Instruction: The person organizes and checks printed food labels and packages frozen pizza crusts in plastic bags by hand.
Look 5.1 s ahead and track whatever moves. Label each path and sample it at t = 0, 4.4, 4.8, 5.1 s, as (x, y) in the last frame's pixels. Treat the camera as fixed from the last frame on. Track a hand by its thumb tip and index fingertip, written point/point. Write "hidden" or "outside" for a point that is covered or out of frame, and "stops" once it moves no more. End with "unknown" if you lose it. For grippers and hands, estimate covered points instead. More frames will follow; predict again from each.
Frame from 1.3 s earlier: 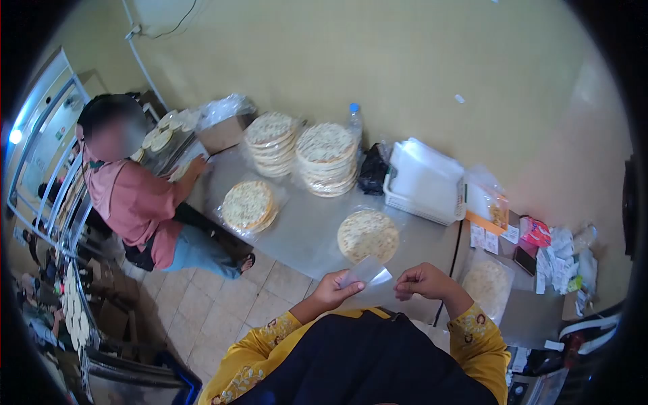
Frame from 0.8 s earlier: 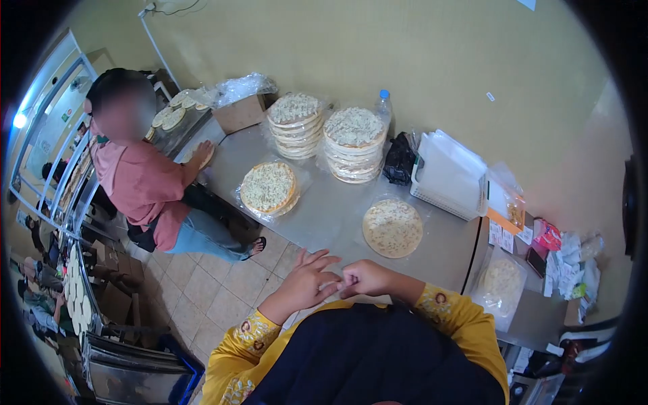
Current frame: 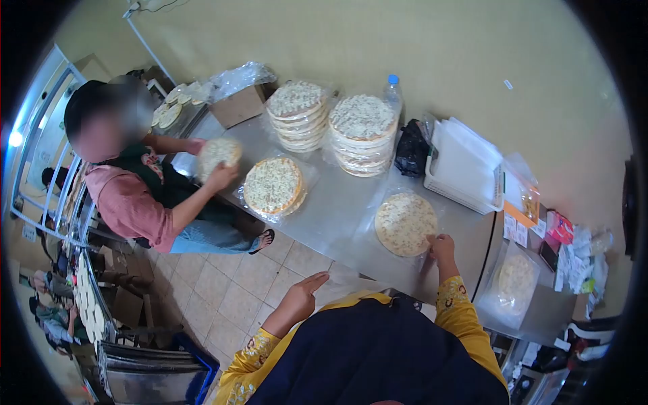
clear plastic bag: (344, 286) (440, 240) (437, 237) (431, 237)
round pizza crust: (406, 225) hidden (449, 262) (439, 260)
left hand: (309, 293)/(328, 277) (439, 283)/(433, 281) (424, 274)/(420, 273) (415, 270)/(412, 270)

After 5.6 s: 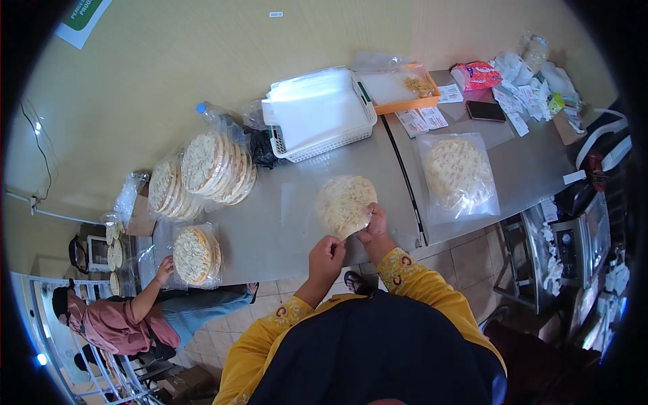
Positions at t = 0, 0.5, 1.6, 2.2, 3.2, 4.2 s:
clear plastic bag: (322, 211) (326, 212) (288, 243) (412, 170) (512, 165) (512, 165)
round pizza crust: (346, 207) (347, 216) (293, 243) (414, 174) (514, 163) (514, 163)
left hand: (341, 245)/(337, 246) (341, 253)/(338, 253) (329, 269)/(325, 269) (393, 256)/(391, 254) (468, 178)/(466, 175) (409, 269)/(404, 266)
right hand: (366, 206)/(350, 194) (378, 210)/(356, 203) (302, 242)/(298, 250) (422, 202)/(420, 188) (529, 200)/(531, 206) (427, 120)/(434, 109)

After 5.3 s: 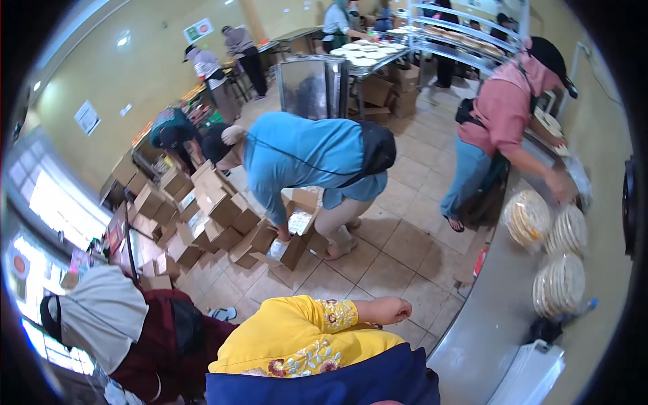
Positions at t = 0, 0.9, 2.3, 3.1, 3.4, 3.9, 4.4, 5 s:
left hand: (403, 317)/(406, 315) (416, 372)/(422, 372) outside outside outside outside outside outside
right hand: (441, 350)/(452, 349) outside outside outside outside outside outside outside

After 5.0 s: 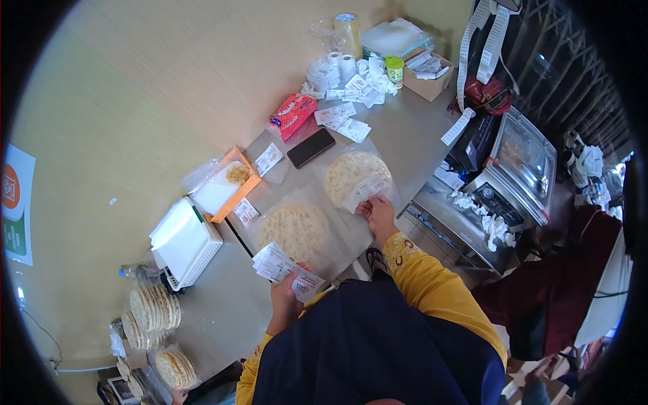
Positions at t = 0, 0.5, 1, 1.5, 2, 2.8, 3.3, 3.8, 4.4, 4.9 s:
clear plastic bag: (360, 185) (357, 181) (354, 177) (354, 177) (353, 183) (354, 184) (355, 184) (355, 182) (417, 131) (419, 124)
round pizza crust: (358, 181) (358, 181) (358, 181) (353, 174) (352, 178) (353, 180) (353, 180) (354, 179) (417, 130) (418, 122)
stack of printed labels: (287, 271) (282, 267) (326, 215) (357, 191) (368, 190) (372, 196) (374, 198) (371, 197) (310, 210) (279, 253)
printed food label: (367, 191) (366, 189) (363, 186) (361, 189) (352, 189) (351, 188) (353, 185) (351, 183) (412, 126) (416, 121)
left hand: (294, 272)/(293, 261) (290, 266)/(287, 257) (332, 231)/(326, 219) (354, 200)/(349, 182) (361, 193)/(360, 184) (364, 198)/(363, 189) (366, 201)/(366, 190) (366, 209)/(365, 199) (321, 212)/(316, 202) (287, 253)/(283, 236)
right hand: (370, 196)/(371, 195) (372, 189)/(371, 189) (368, 180)/(364, 184) (365, 182)/(358, 182) (351, 174)/(351, 175) (354, 173)/(350, 180) (378, 181)/(364, 184) (383, 165)/(376, 166) (434, 107)/(430, 109) (310, 258)/(310, 254)

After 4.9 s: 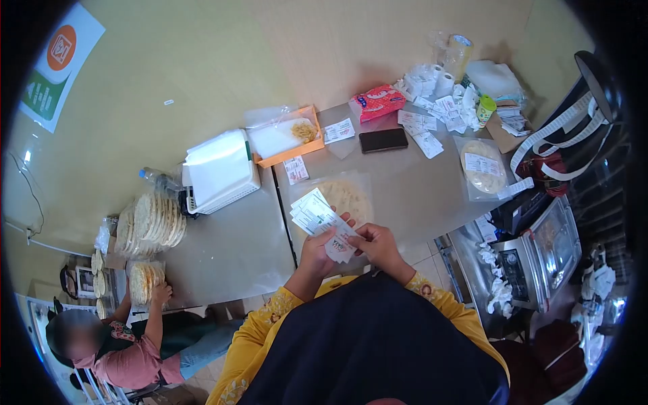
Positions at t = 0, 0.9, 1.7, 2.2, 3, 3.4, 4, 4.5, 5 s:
bagged pizza crust: (337, 206) (337, 206) (337, 206) (333, 210) (332, 214) (337, 219) (454, 175) (486, 162) (486, 162)
stack of printed labels: (324, 224) (293, 270) (305, 254) (315, 263) (320, 268) (316, 265) (338, 233) (378, 197) (362, 222)
printed food label: hidden (334, 280) (331, 274) (336, 221) (326, 210) (327, 215) (444, 163) (481, 143) (481, 143)
left hand: (334, 228)/(335, 210) (308, 281)/(307, 272) (305, 259)/(304, 248) (312, 262)/(314, 254) (321, 272)/(321, 260) (320, 271)/(320, 258) (345, 232)/(345, 223) (385, 191)/(382, 189) (357, 215)/(362, 203)
right hand: (351, 241)/(352, 237) (335, 295)/(333, 286) (342, 273)/(341, 272) (353, 227)/(351, 227) (341, 227)/(341, 219) (351, 240)/(343, 229) (480, 167)/(474, 159) (452, 182)/(451, 174) (390, 229)/(393, 230)

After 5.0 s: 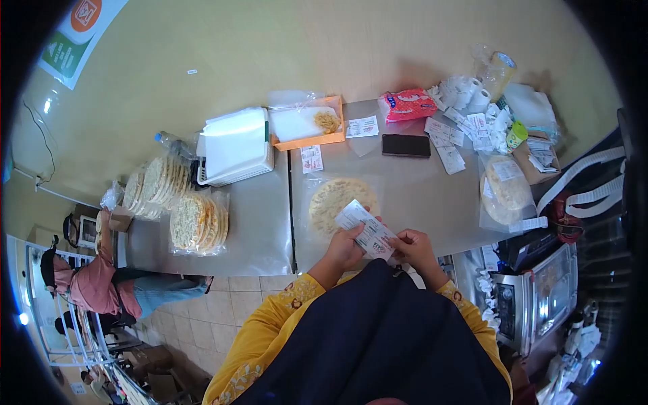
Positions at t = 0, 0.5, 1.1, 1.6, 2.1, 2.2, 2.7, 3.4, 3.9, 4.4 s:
bagged pizza crust: (342, 207) (342, 207) (342, 207) (342, 207) (340, 216) (341, 217) (343, 216) (341, 215) (351, 219) (499, 188)
stack of printed labels: (366, 229) (295, 270) (294, 270) (298, 247) (304, 241) (305, 246) (310, 260) (312, 264) (325, 251) (336, 226)
printed food label: hidden (303, 277) (316, 277) (339, 286) (333, 268) (340, 249) (339, 216) (335, 214) (354, 203) (494, 169)
left hand: (362, 221)/(370, 209) (276, 253)/(292, 247) (304, 278)/(303, 267) (305, 251)/(306, 237) (308, 242)/(311, 233) (306, 249)/(311, 240) (316, 263)/(318, 255) (319, 269)/(319, 258) (336, 259)/(331, 248) (337, 221)/(338, 208)
right hand: (392, 241)/(395, 243) (325, 280)/(327, 280) (332, 275)/(333, 270) (347, 287)/(346, 281) (336, 266)/(334, 261) (345, 252)/(343, 249) (344, 218)/(347, 213) (340, 234)/(340, 230) (387, 209)/(380, 203) (524, 189)/(527, 185)

